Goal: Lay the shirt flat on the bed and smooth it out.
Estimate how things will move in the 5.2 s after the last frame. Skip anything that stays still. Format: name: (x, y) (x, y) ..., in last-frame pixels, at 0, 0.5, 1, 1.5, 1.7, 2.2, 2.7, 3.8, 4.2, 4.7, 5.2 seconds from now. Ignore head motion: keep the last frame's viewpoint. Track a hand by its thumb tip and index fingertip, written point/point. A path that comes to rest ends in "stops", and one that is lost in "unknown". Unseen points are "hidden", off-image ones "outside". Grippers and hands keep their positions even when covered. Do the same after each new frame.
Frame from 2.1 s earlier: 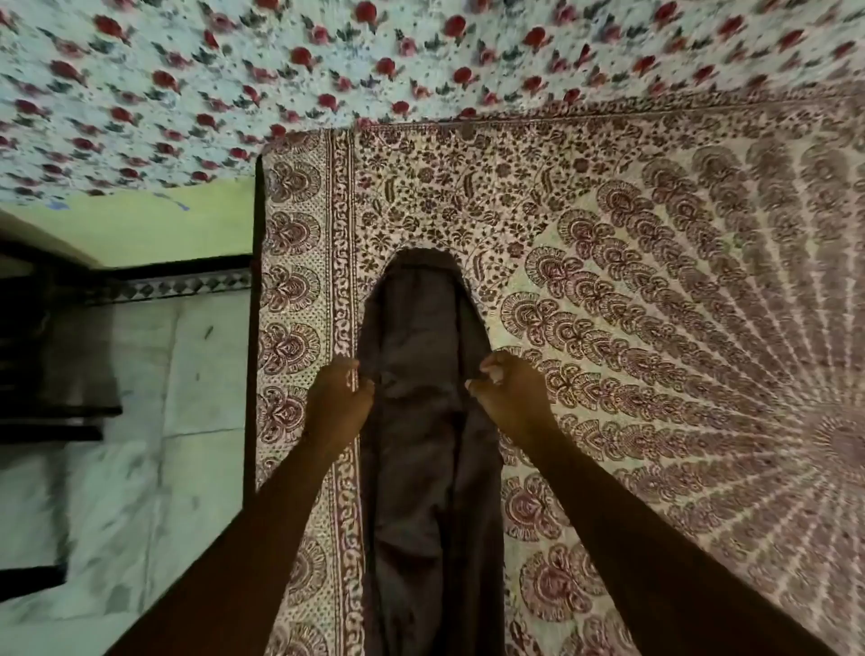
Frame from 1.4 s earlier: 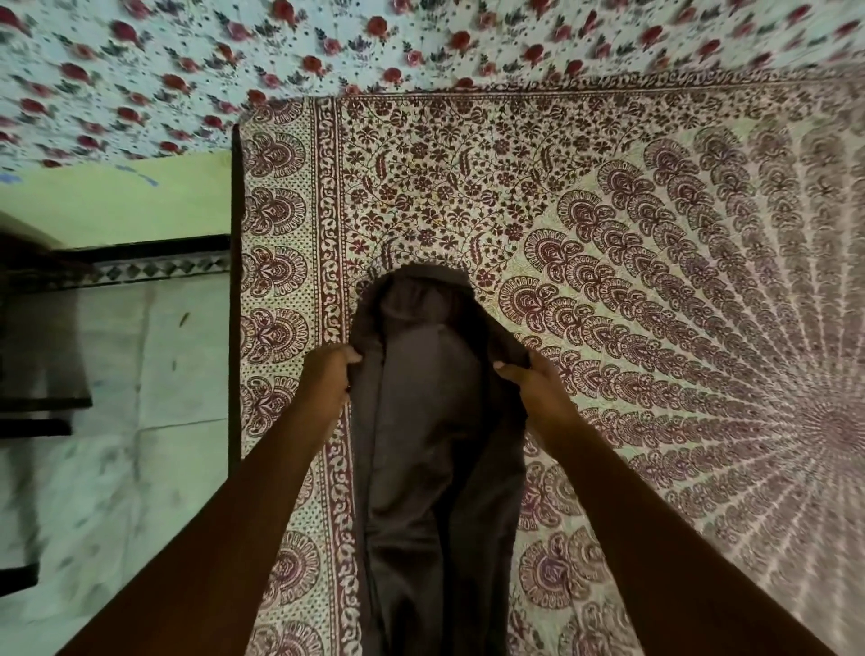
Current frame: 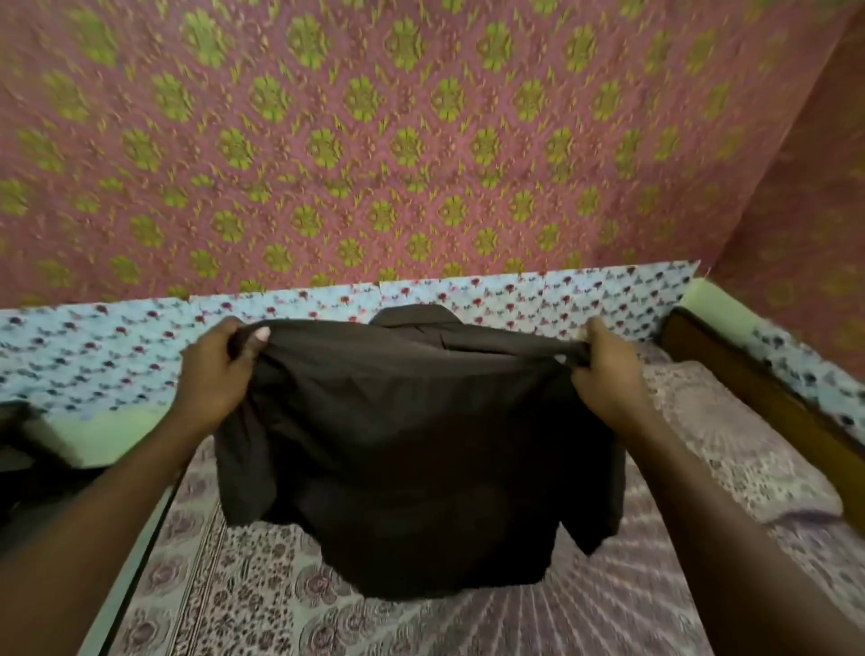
dark brown long-sleeved shirt: (422, 453) (467, 454) (641, 496) (817, 505) (800, 511) (784, 600) (634, 549) (509, 476) (496, 476) (486, 503) (495, 513)
left hand: (265, 329)/(252, 347) (316, 324)/(313, 329) (396, 348)/(387, 356) (483, 365)/(504, 341) (489, 396)/(497, 346) (463, 502)/(520, 453) (421, 436)/(441, 374) (417, 424)/(420, 391) (421, 433)/(419, 405) (434, 515)/(417, 497) (424, 625)/(411, 631)
right hand: (579, 363)/(583, 352) (621, 362)/(654, 350) (713, 329)/(729, 327) (853, 330)/(857, 314) (853, 351)/(823, 351) (850, 427)/(828, 406) (714, 397)/(696, 380) (542, 423)/(540, 394) (517, 428)/(520, 403) (516, 495)/(523, 475) (555, 582)/(557, 557)

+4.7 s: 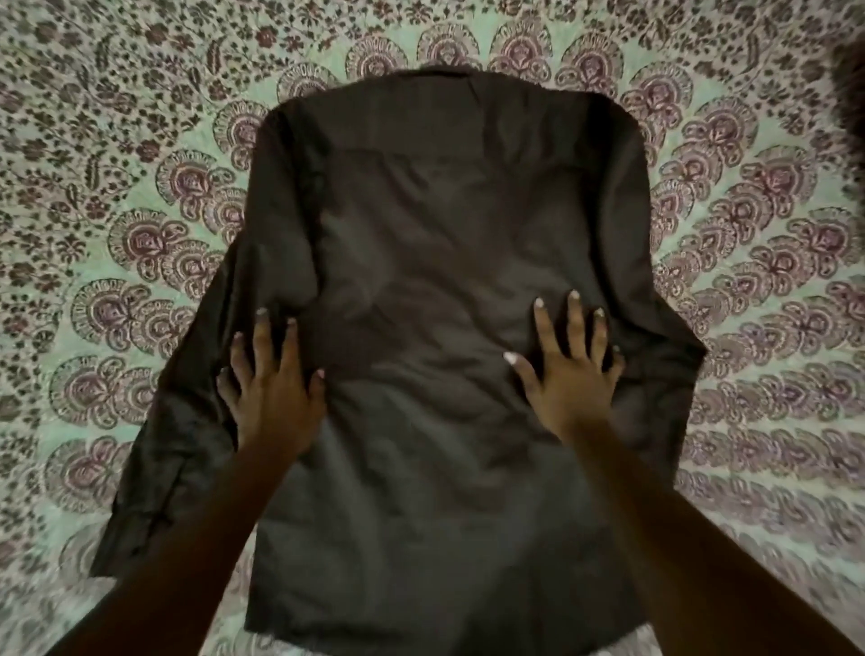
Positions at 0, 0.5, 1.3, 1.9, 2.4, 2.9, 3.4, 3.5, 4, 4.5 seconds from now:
dark brown long-sleeved shirt: (439, 358) (457, 380) (448, 433) (439, 457) (432, 450) (434, 435) (436, 426) (439, 419) (456, 394) (447, 397)
left hand: (324, 376)/(293, 332) (279, 561)/(259, 563) (254, 622)/(236, 618) outside/(332, 561) (398, 646)/(361, 526) (364, 458)/(306, 404) (431, 462)/(395, 362) (437, 463)/(390, 359) (439, 469)/(385, 356) (438, 467)/(387, 352)
right hand: (508, 356)/(538, 307) (533, 540)/(553, 487) (599, 636)/(618, 634) outside/(466, 602) (427, 581)/(433, 527) (424, 471)/(446, 423) (497, 429)/(533, 386) (459, 415)/(457, 369) (420, 331)/(407, 284) (474, 405)/(477, 356)

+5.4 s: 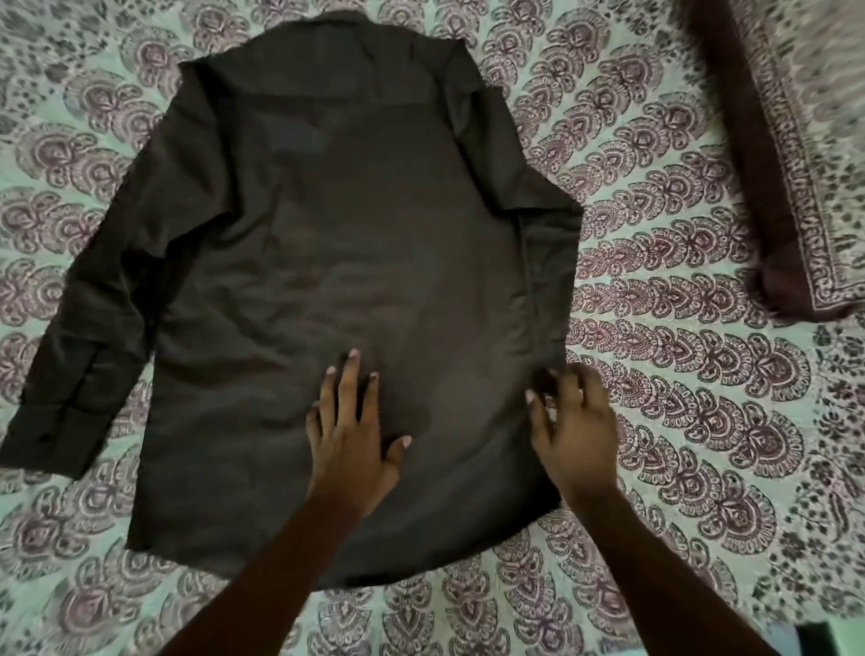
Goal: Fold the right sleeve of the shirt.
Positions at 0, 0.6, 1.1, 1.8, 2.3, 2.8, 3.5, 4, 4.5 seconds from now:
dark brown long-sleeved shirt: (351, 298) (385, 295) (441, 264) (623, 179) (529, 194) (455, 215) (347, 301) stops
left hand: (408, 440)/(373, 378) (576, 287)/(569, 296) (719, 190)/(735, 183) (741, 178)/(758, 185) (755, 137)/(709, 121) (666, 162)/(657, 136) (508, 185)/(466, 108) (523, 179)/(522, 85) (599, 206)/(580, 136)
right hand: (535, 390)/(557, 373) (708, 277)/(701, 257) unknown

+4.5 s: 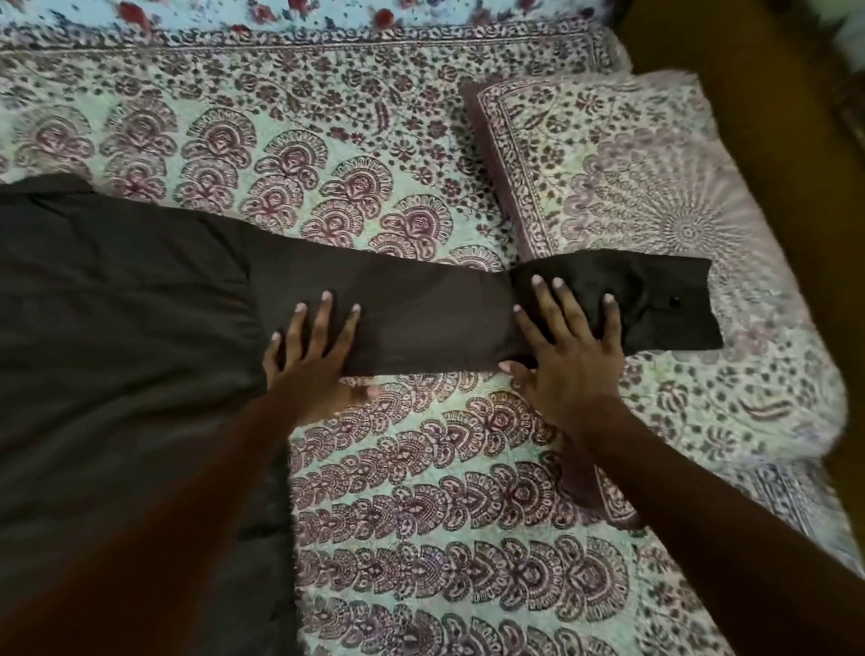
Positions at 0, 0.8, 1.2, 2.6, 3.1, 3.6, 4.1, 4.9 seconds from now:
left hand: (385, 388)/(356, 307) (232, 612)/(224, 552) outside outside outside outside outside outside
right hand: (507, 361)/(522, 311) (197, 438)/(190, 374) (206, 529)/(206, 459) outside outside outside outside outside

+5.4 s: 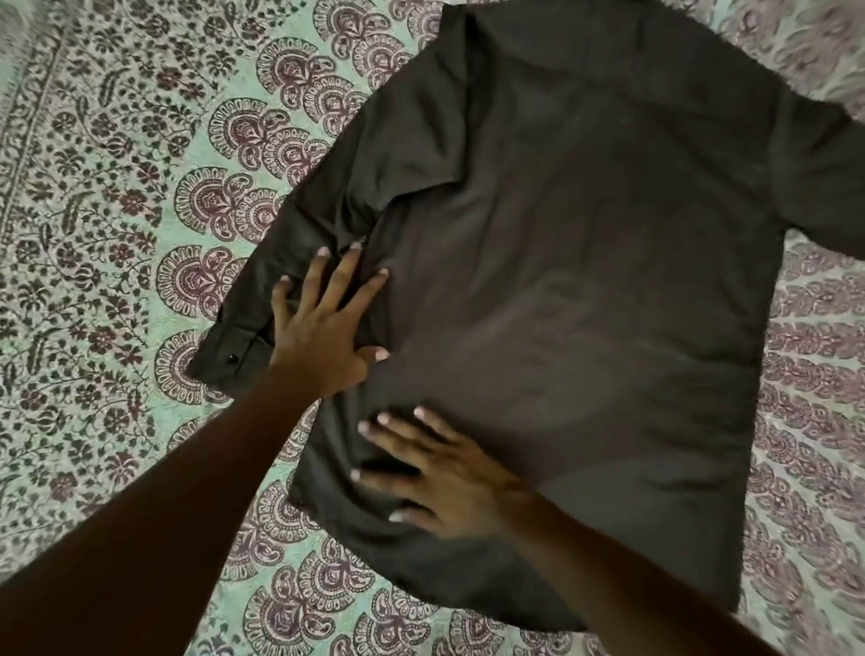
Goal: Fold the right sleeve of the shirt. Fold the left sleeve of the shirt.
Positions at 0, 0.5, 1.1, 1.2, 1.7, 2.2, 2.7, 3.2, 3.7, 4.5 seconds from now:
dark brown long-sleeved shirt: (561, 304) (561, 304) (546, 291) (538, 291) (463, 236) (365, 162) (262, 111) (169, 63) (177, 47) (177, 47)
left hand: (384, 357)/(378, 274) (382, 339)/(372, 279) (284, 263)/(259, 265) (234, 220)/(220, 227) (86, 91)/(61, 102) (16, 33)/outside outside (21, 122)/(10, 72) (31, 114)/(34, 80) (162, 98)/(146, 60)
right hand: (394, 503)/(362, 459) (402, 415)/(393, 350) (411, 221)/(431, 210) (409, 162)/(449, 161) (336, 112)/(356, 106) (279, 122)/(305, 126) (178, 121)/(199, 77) (125, 59)/(157, 18) (90, 120)/(91, 74) (278, 93)/(295, 44)

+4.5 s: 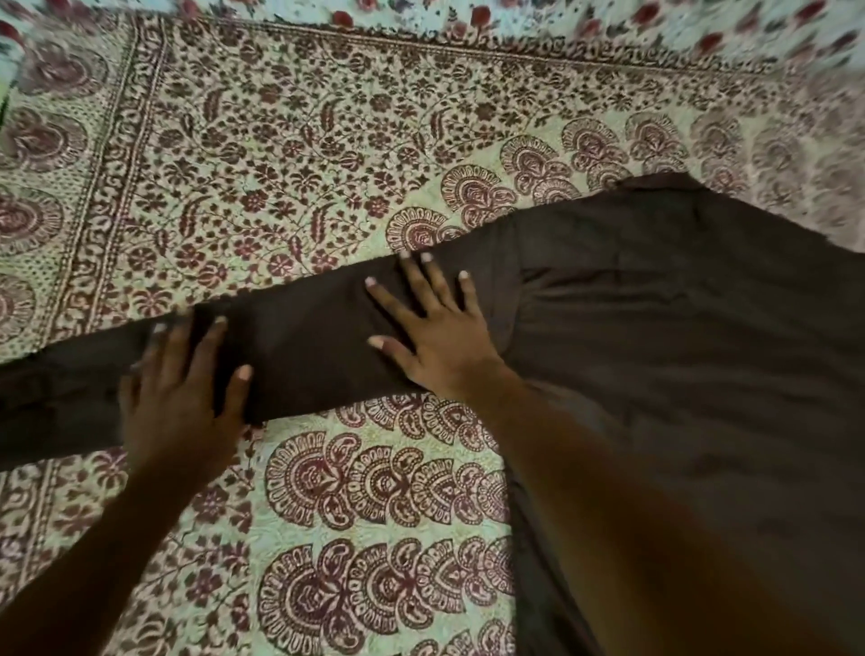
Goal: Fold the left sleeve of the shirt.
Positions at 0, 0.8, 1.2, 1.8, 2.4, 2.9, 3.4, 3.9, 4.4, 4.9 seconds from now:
left hand: (242, 367)/(211, 320) (30, 425)/outside outside outside (41, 432)/(18, 379) (97, 405)/(73, 352) (397, 376)/(379, 308) (532, 388)/(484, 325) (653, 545)/(608, 405) (665, 550)/(612, 398)
right hand: (377, 334)/(382, 275) (298, 320)/(346, 268) (79, 390)/(92, 337) (51, 396)/(39, 339) (132, 383)/(147, 331) (296, 376)/(302, 320) (469, 392)/(466, 327) (562, 448)/(569, 386) (659, 431)/(656, 378) (617, 369)/(615, 314)

